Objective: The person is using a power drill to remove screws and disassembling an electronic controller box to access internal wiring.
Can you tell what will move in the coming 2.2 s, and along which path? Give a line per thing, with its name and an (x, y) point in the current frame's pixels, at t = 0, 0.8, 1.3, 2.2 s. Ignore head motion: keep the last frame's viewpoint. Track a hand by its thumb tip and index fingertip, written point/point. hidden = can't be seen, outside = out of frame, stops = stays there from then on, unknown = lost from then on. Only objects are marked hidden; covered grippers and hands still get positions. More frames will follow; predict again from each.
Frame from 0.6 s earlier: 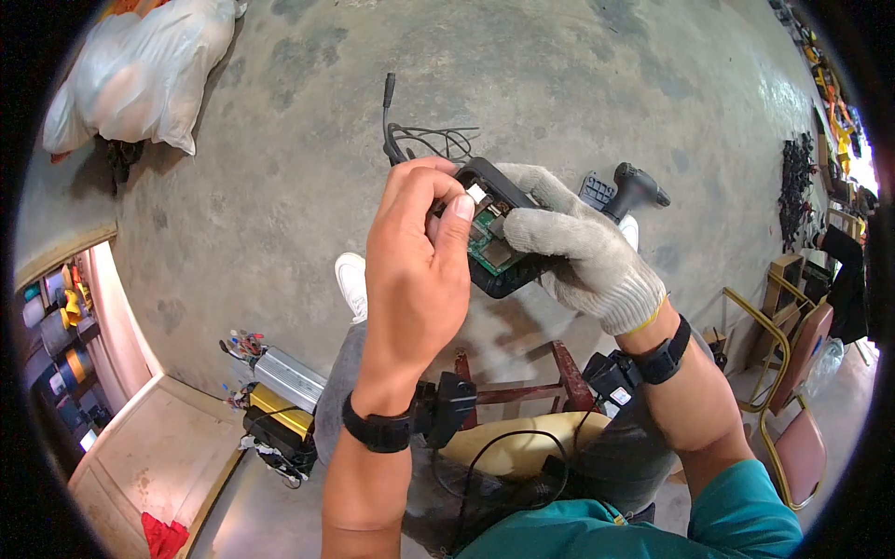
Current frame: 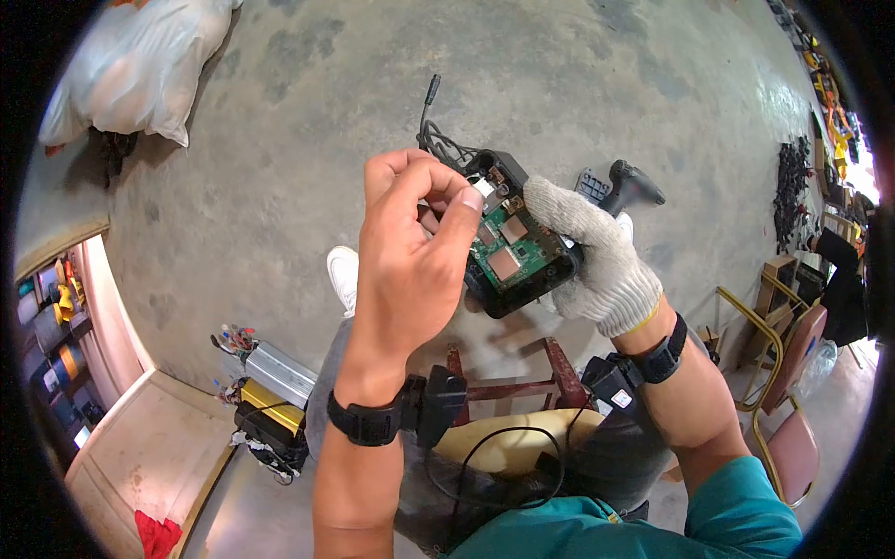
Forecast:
right hand: (532, 186)/(508, 196) (528, 191)/(492, 185) stops

